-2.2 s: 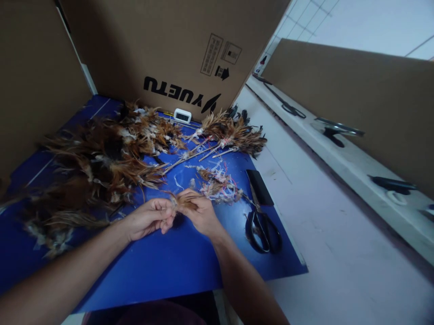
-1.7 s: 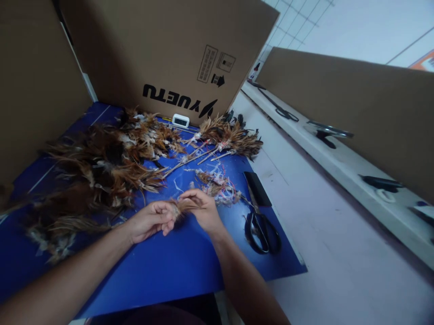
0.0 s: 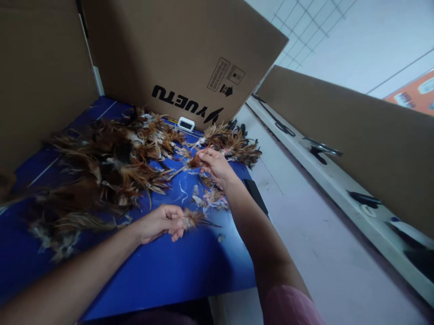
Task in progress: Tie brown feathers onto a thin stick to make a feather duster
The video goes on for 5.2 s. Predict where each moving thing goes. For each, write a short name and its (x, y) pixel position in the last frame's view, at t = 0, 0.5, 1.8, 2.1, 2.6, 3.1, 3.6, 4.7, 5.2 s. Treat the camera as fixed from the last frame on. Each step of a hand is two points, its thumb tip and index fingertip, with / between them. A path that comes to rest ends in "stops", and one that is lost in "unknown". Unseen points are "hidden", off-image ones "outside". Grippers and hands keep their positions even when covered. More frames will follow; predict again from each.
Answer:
small bunch of brown feathers: (193, 218) (194, 226) (194, 226) (194, 226) (195, 228) (194, 228) (194, 228) (163, 179) (163, 179)
broad black feather: hidden hidden (169, 166) (187, 164) (179, 191) (172, 154) (133, 156) stops
left hand: (187, 223)/(182, 226) (187, 227)/(183, 230) (188, 227)/(183, 231) (187, 228)/(182, 231) (188, 228)/(184, 231) (187, 228)/(183, 232) (187, 228)/(184, 231) (162, 187)/(155, 190) (164, 194)/(158, 198)
right hand: (196, 155)/(198, 156) (183, 190)/(184, 189) (188, 152)/(191, 155) (196, 143)/(200, 145) (176, 181)/(185, 181) (166, 145)/(167, 144) (174, 176)/(172, 179) (180, 194)/(180, 190) (165, 167)/(161, 172)

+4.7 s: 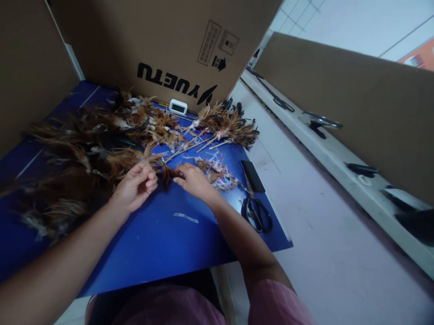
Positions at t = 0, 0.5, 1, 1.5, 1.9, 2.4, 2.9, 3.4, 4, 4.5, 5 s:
small bunch of brown feathers: (153, 162) (152, 161) (154, 160) (155, 161) (155, 160) (156, 161) (156, 160) (158, 162) (160, 165) (169, 172) (182, 187)
small tan and white feather: hidden hidden (169, 134) (186, 169) (183, 178) (183, 178) hidden hidden hidden hidden hidden
small brown feather: hidden hidden hidden hidden (166, 144) (178, 144) (180, 179) hidden hidden hidden hidden
left hand: (152, 170)/(146, 174) (155, 176)/(149, 181) (157, 177)/(150, 183) (156, 178)/(149, 183) (156, 177)/(150, 182) (158, 178)/(152, 182) (158, 178)/(151, 183) (158, 181)/(153, 184) (163, 184)/(155, 187) (170, 187)/(163, 191) (179, 196)/(175, 202)
right hand: (175, 178)/(175, 174) (156, 152)/(153, 157) (168, 140)/(168, 141) (185, 159)/(183, 157) (166, 149)/(166, 148) (182, 157)/(185, 151) (182, 188)/(184, 187) (168, 140)/(169, 138) (188, 175)/(185, 178) (193, 180)/(196, 175) (186, 189)/(187, 187)

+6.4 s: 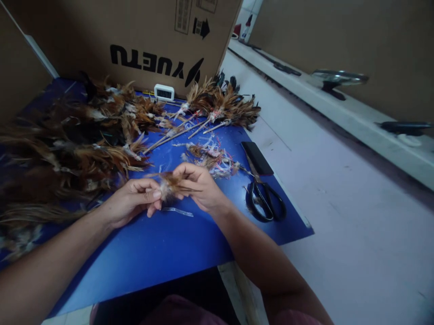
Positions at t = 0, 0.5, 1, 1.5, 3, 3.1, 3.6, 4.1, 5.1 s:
small bunch of brown feathers: (171, 187) (170, 185) (153, 170) (149, 162) (157, 169) (158, 169) (159, 171) (159, 171) (162, 179)
left hand: (164, 195)/(159, 199) (165, 195)/(160, 200) (153, 185)/(145, 190) (150, 180)/(144, 184) (156, 184)/(154, 190) (156, 185)/(156, 191) (156, 186)/(156, 192) (157, 187)/(158, 191) (158, 189)/(155, 195)
right hand: (171, 183)/(175, 181) (180, 176)/(177, 174) (200, 155)/(200, 157) (184, 160)/(185, 160) (168, 175)/(160, 179) (168, 175)/(160, 180) (168, 176)/(161, 183) (166, 177)/(159, 183) (181, 136)/(177, 136)

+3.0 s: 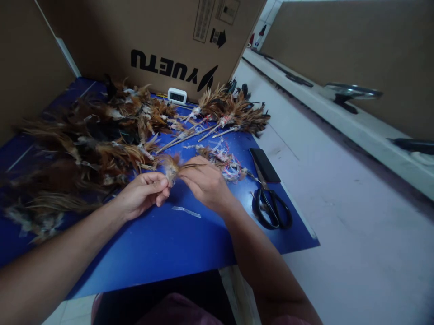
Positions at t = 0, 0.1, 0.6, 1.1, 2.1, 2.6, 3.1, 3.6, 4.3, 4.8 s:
small bunch of brown feathers: (173, 169) (173, 169) (174, 171) (175, 171) (177, 179) (178, 181) (179, 181) (179, 180) (181, 191) (181, 192)
heap of loose brown feathers: (97, 144) (97, 144) (97, 144) (97, 144) (97, 144) (97, 144) (97, 144) (97, 144) (94, 151) (104, 151)
left hand: (172, 183)/(169, 189) (172, 184)/(170, 189) (172, 185)/(170, 191) (173, 186)/(172, 190) (174, 188)/(169, 193) (173, 186)/(169, 196) (174, 186)/(171, 195) (173, 186)/(169, 196) (171, 196)/(170, 202) (172, 196)/(171, 202)
right hand: (183, 175)/(175, 178) (183, 176)/(175, 180) (183, 177)/(175, 183) (181, 178)/(174, 182) (194, 139)/(190, 139) (181, 116)/(178, 116) (176, 100)/(174, 102) (150, 127)/(152, 119) (107, 126)/(107, 124) (166, 128)/(161, 128)

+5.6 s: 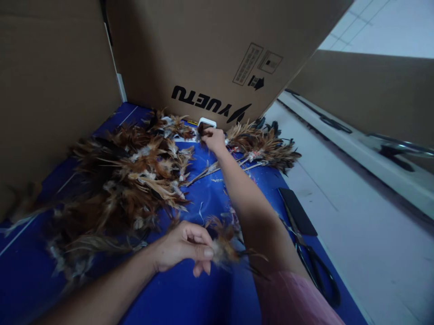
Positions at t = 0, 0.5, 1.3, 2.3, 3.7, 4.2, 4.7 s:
small bunch of brown feathers: (223, 246) (224, 247) (217, 239) (212, 228) (215, 233) stops
fluffy brown and white feather: (202, 131) (177, 142) hidden hidden hidden hidden hidden
left hand: (214, 253)/(211, 256) (215, 254)/(210, 255) (210, 245)/(207, 249) (203, 237)/(202, 242) (206, 241)/(204, 247) stops
right hand: (204, 137)/(200, 134) (192, 134)/(189, 130) (194, 125)/(187, 120) (174, 126)/(166, 123) (186, 123)/(183, 119) (173, 128)/(168, 127) (183, 137)/(182, 139)

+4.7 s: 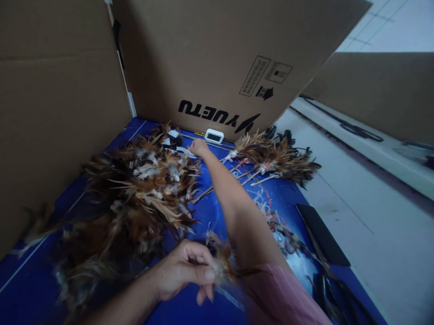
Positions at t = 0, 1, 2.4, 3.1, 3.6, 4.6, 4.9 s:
small bunch of brown feathers: (224, 264) (219, 258) (230, 254) (260, 256) (263, 254) (247, 233) (248, 235)
left hand: (215, 276)/(212, 279) (211, 270)/(211, 275) (234, 289)/(221, 280) (264, 279)/(249, 272) (260, 275)/(250, 270) (248, 256)/(238, 250) (250, 259)/(240, 253)
right hand: (190, 150)/(189, 151) (185, 141)/(187, 141) (257, 267)/(252, 261) (253, 271)/(252, 267) (258, 274)/(253, 268) (264, 251)/(258, 252) (263, 248)/(258, 252)

